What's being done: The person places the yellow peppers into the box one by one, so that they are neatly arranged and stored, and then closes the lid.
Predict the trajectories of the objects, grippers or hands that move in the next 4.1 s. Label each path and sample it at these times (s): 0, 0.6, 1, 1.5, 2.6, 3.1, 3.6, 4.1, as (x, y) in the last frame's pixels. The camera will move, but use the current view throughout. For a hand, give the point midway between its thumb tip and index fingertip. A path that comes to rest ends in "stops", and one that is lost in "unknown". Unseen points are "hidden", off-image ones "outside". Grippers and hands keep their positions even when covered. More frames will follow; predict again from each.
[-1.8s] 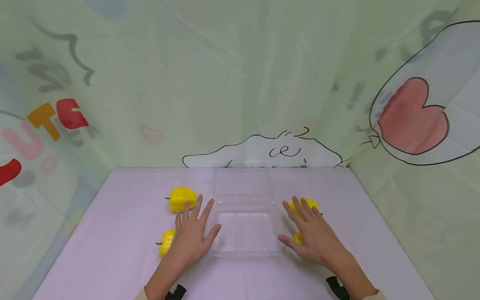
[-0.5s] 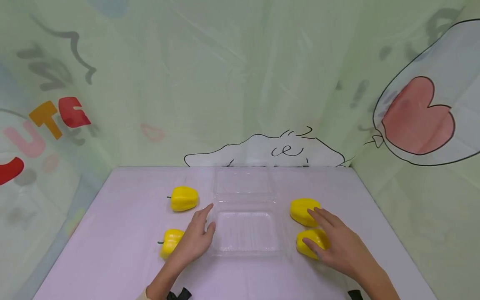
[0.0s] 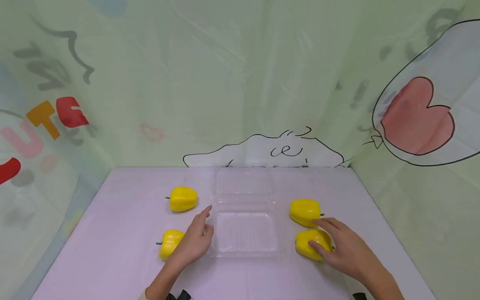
yellow bell pepper: (313, 244) (313, 245) (314, 244) (314, 244) (313, 242) (311, 236) (308, 232) (304, 230)
right hand: (319, 233) (319, 237) (319, 240) (320, 242) (319, 239) (317, 234) (315, 229) (312, 226)

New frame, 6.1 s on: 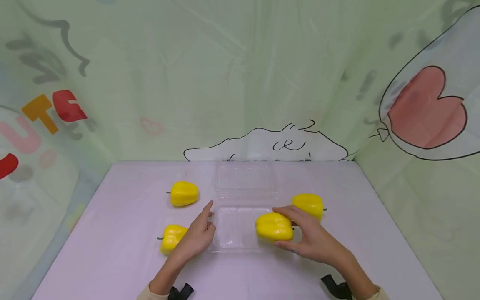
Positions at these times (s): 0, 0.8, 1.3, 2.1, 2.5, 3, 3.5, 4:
yellow bell pepper: (275, 227) (268, 232) stops
right hand: (284, 226) (276, 231) (275, 232) (274, 232) (273, 232) (273, 232) (274, 231) (295, 212)

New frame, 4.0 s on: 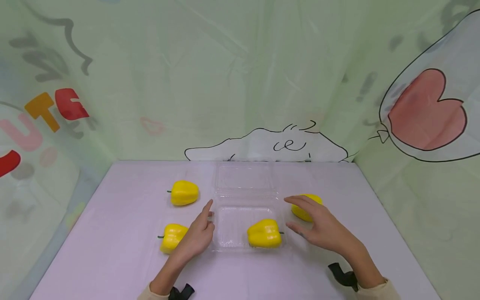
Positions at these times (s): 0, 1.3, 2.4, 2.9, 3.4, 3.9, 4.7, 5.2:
yellow bell pepper: (307, 208) (307, 208) (307, 208) (307, 208) (307, 208) (307, 207) (302, 202) (294, 201)
right hand: (296, 212) (321, 204) (320, 203) (321, 203) (321, 203) (321, 202) (315, 198) (308, 198)

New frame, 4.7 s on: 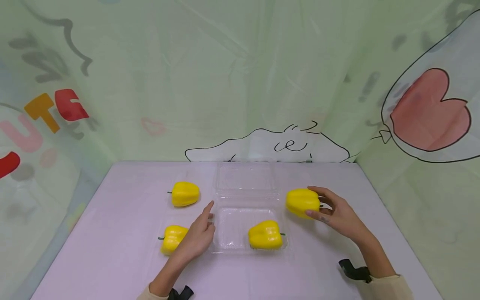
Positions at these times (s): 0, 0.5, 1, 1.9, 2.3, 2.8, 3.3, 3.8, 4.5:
yellow bell pepper: (303, 203) (295, 202) (289, 204) (278, 207) (275, 205) (271, 204) (267, 204) stops
right hand: (317, 199) (310, 199) (302, 201) (292, 204) (289, 202) (284, 202) (281, 202) (279, 203) (277, 205)

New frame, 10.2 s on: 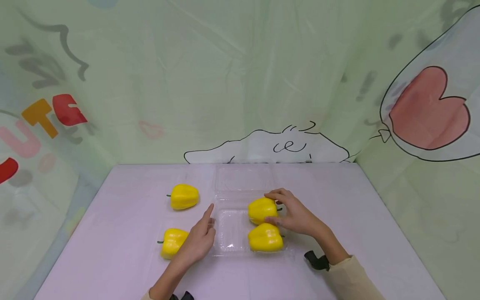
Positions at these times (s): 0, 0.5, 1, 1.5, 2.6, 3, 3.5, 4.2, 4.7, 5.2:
left hand: (225, 215) (225, 215) (225, 215) (225, 215) (221, 214) (206, 215) (191, 233) (187, 241) stops
right hand: (275, 208) (280, 206) (294, 208) (293, 218) stops

